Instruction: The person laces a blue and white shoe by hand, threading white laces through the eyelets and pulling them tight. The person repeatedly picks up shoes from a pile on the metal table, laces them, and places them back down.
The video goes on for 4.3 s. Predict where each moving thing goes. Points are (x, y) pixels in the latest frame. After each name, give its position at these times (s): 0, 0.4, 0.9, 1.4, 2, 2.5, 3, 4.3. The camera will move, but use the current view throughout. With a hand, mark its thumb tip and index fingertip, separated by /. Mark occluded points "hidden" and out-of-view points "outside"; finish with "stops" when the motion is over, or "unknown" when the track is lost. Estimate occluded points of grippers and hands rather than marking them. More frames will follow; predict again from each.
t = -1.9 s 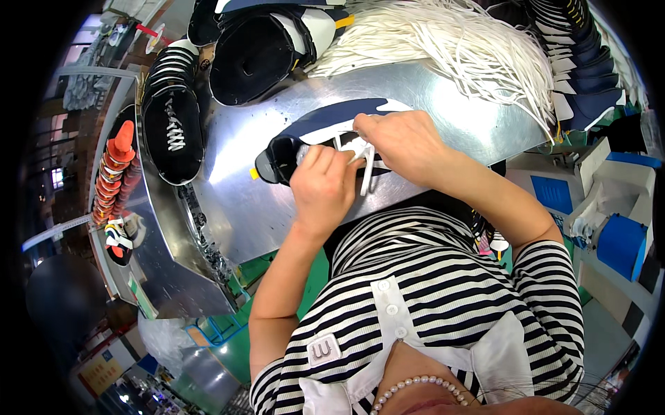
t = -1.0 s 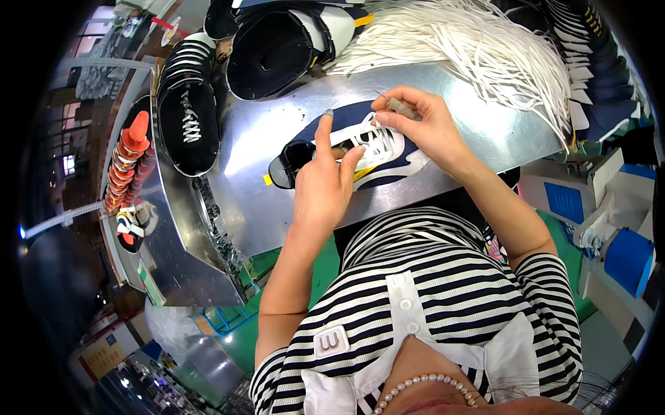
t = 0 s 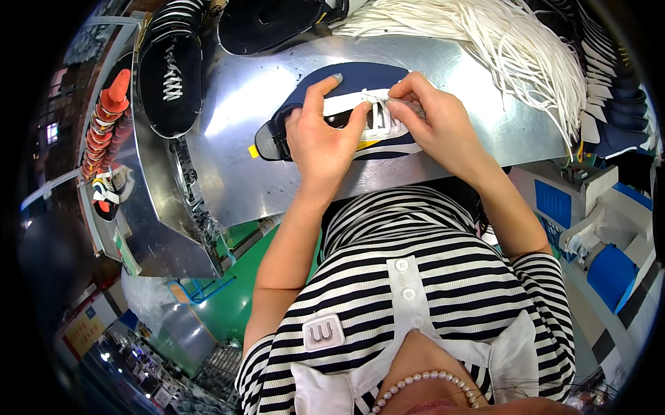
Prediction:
blue and white shoe upper: (351, 112) (355, 118) (350, 122) (360, 102) (379, 107) (386, 123) (378, 87) (373, 99)
white shoelace: (378, 112) (381, 117) (378, 125) (351, 116) (380, 109) (381, 112) (379, 99) (386, 91)
small lacing awl: (407, 106) (411, 106) (394, 101) (395, 95) (396, 87) (398, 101) (396, 193) (406, 121)
left hand: (368, 108)/(339, 84) (359, 110)/(330, 86) (358, 113)/(334, 85) (341, 102)/(331, 77) (359, 100)/(320, 70) (358, 114)/(336, 80) (354, 77)/(338, 62) (377, 121)/(355, 108)
right hand: (391, 104)/(397, 97) (393, 106)/(397, 103) (385, 107)/(389, 104) (351, 106)/(355, 91) (387, 93)/(387, 80) (389, 108)/(380, 92) (378, 183)/(371, 181) (401, 127)/(406, 118)

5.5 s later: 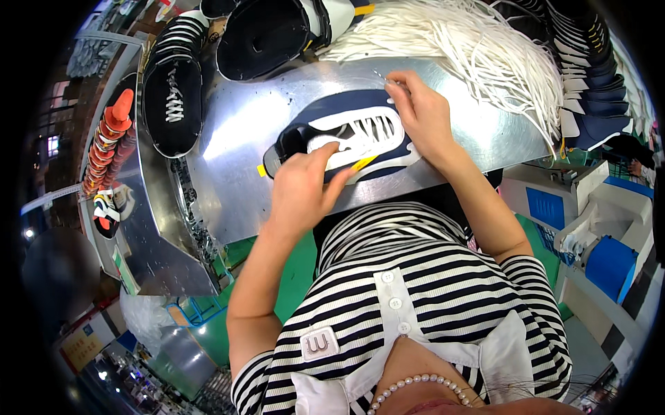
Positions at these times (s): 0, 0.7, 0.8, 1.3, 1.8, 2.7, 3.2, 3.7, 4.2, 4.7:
blue and white shoe upper: (348, 135) (164, 136) (155, 137) (168, 115) stops
blue and white shoe upper: (279, 36) (279, 36) (279, 36) (277, 33) (198, 118) (288, 158) (295, 130) (297, 138) (290, 152) (296, 122)
white shoelace: (369, 130) (230, 113) (216, 113) (166, 115) stops
white shoelace: hidden hidden hidden hidden (431, 133) (349, 194) (353, 197) (353, 203) (363, 215) (366, 197)
small lacing awl: (395, 85) (383, 57) (383, 43) (356, 116) (291, 143) (353, 117) (354, 125) (362, 133) (371, 98) (380, 66)
left hand: (348, 170)/(332, 153) (204, 137)/(194, 134) (195, 102)/(177, 109) (236, 75)/(215, 73) (186, 146)/(167, 139) (302, 119)/(311, 148) (315, 124)/(331, 121) (320, 133)/(324, 126) (323, 145)/(325, 134) (315, 157)/(308, 136)
right hand: (388, 88)/(390, 81) (375, 59)/(377, 49) (376, 49)/(378, 39) (337, 129)/(337, 121) (262, 182)/(256, 165) (334, 122)/(331, 126) (335, 129)/(332, 138) (350, 135)/(351, 133) (343, 130)/(345, 120) (356, 75)/(364, 67)

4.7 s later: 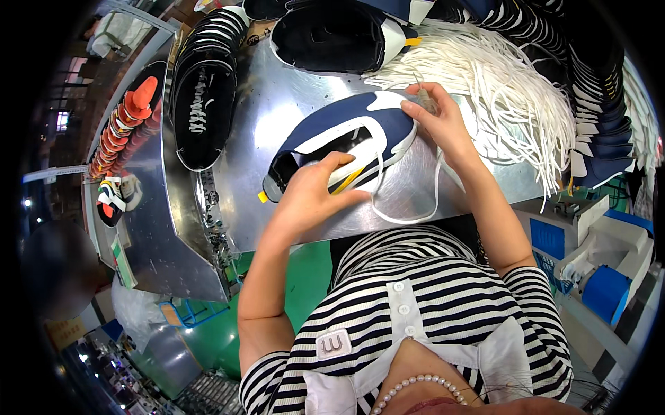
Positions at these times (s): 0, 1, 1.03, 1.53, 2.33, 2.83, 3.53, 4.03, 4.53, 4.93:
blue and white shoe upper: (341, 140) (352, 144) (352, 143) (354, 149) (363, 146) (352, 149) (347, 149) (388, 146) (390, 144) (371, 138)
white shoelace: (400, 220) (404, 163) (405, 158) (387, 140) (379, 125) (389, 192) (393, 198) (277, 144) (388, 158) (405, 150)
small lacing awl: (425, 99) (439, 157) (429, 147) (399, 116) (426, 120) (443, 123) (434, 130) (474, 136) (471, 128) (423, 131)
left hand: (356, 177)/(350, 155) (357, 173)/(352, 160) (357, 173)/(351, 159) (379, 140)/(366, 146) (379, 161)/(380, 143) (368, 177)/(365, 164) (357, 155)/(358, 151) (171, 166)/(169, 166) (353, 133)/(350, 129) (362, 145)/(353, 134)
right hand: (404, 104)/(409, 97) (420, 169)/(417, 163) (411, 159)/(408, 153) (386, 118)/(391, 107) (384, 149)/(394, 140) (419, 137)/(434, 116) (406, 136)/(419, 122) (450, 139)/(454, 128) (444, 128)/(449, 119) (404, 133)/(401, 125)

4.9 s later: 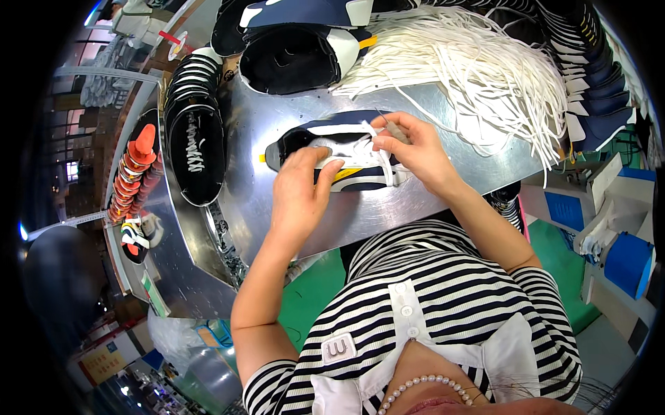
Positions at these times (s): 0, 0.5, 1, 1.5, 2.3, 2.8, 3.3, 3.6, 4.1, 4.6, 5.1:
blue and white shoe upper: (343, 150) (345, 161) (346, 160) (348, 162) (344, 171) (347, 162) (347, 160) (349, 164) stops
white shoelace: (380, 154) (384, 178) (384, 178) (382, 171) (305, 180) (362, 155) (366, 152) (361, 153) (368, 152) (378, 153) (376, 152)
small lacing awl: (395, 131) (383, 146) (392, 150) (385, 126) (389, 159) (391, 181) (382, 179) (372, 175) (387, 177) (404, 179) (402, 180)
left hand: (336, 158)/(328, 149) (361, 150)/(358, 149) (360, 157)/(357, 154) (360, 160)/(363, 164) (259, 230)/(249, 216) (360, 182)/(337, 169) (363, 183)/(353, 174) (365, 189)/(356, 177) (364, 180)/(347, 166) (367, 175)/(357, 161) (363, 175)/(357, 160)
right hand: (375, 138)/(372, 130) (370, 155)/(376, 132) (383, 157)/(386, 147) (381, 134)/(378, 113) (368, 125)/(371, 111) (384, 184)/(384, 166) (380, 181)/(385, 167) (372, 181)/(379, 164) (379, 184)/(378, 170) (402, 185)/(405, 171) (397, 192)/(376, 166)

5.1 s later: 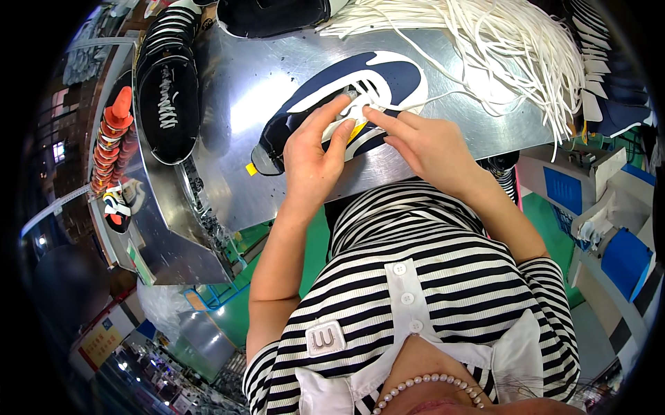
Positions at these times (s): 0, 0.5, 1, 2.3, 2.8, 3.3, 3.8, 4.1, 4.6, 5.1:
blue and white shoe upper: (341, 109) (341, 109) (339, 107) (335, 133) (341, 125) (341, 117) (342, 100) (330, 89) (328, 86) (332, 103)
white shoelace: (369, 96) (367, 95) (360, 101) (362, 130) (363, 134) (369, 120) (375, 93) (379, 111) (372, 102) (368, 79)
small lacing awl: (398, 130) (396, 130) (379, 126) (369, 98) (388, 119) (411, 108) (420, 109) (412, 109) (398, 111) (399, 81)
left hand: (352, 122)/(346, 105) (357, 125)/(347, 106) (369, 141)/(360, 129) (357, 128)/(319, 101) (349, 126)/(325, 113) (335, 127)/(315, 107) (346, 136)/(317, 102) (351, 110)/(339, 100) (356, 121)/(338, 108) (350, 116)/(343, 100)
right hand: (391, 145)/(368, 112) (389, 133)/(389, 115) (377, 126)/(387, 118) (351, 109)/(348, 102) (373, 123)/(376, 109) (395, 118)/(402, 102) (404, 114)/(410, 102) (413, 204)/(405, 194) (373, 130)/(375, 125) (373, 89)/(375, 80)

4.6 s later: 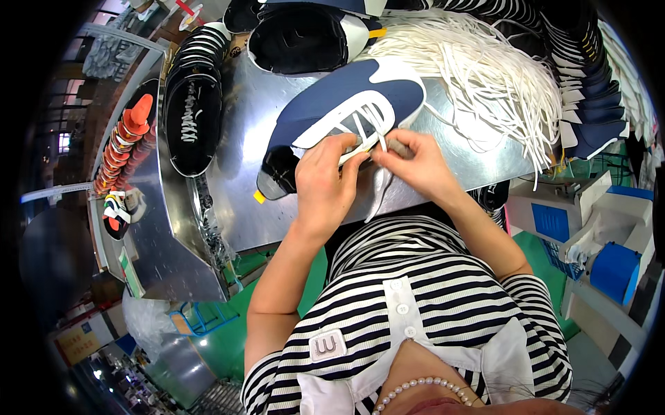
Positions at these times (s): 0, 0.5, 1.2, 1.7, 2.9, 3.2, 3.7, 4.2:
blue and white shoe upper: (343, 122) (343, 139) (347, 137) (345, 139) (360, 148) (345, 157) (340, 157) (344, 153)
white shoelace: (376, 140) (375, 120) (370, 121) (372, 131) (373, 149) (374, 154) stops
small lacing awl: (398, 148) (400, 122) (405, 154) hidden hidden (388, 122) (374, 121) (388, 141)
left hand: (364, 154)/(350, 142) (357, 151)/(352, 137) (370, 147)/(354, 143) (373, 163)/(362, 155) (370, 174)/(368, 162) (355, 152)/(328, 130) (357, 142)/(334, 128) (355, 149)/(334, 131)
right hand: (376, 164)/(378, 160) (379, 129)/(380, 121) (394, 154)/(399, 147) (377, 150)/(384, 149) unknown

